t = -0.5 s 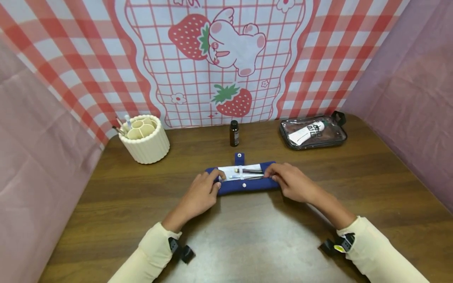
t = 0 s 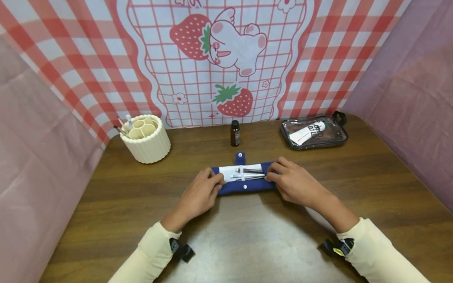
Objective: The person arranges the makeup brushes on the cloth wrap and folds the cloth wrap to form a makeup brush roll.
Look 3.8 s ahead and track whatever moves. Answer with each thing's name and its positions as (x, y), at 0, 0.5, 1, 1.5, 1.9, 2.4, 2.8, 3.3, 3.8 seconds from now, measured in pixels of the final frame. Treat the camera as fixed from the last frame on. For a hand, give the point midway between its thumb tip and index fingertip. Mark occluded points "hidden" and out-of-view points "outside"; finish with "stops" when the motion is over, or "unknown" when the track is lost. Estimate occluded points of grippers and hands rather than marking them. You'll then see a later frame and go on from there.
right hand: (270, 180) (268, 185) (268, 177) (265, 168) (267, 174) (266, 175) (244, 177) (244, 183) (244, 185)

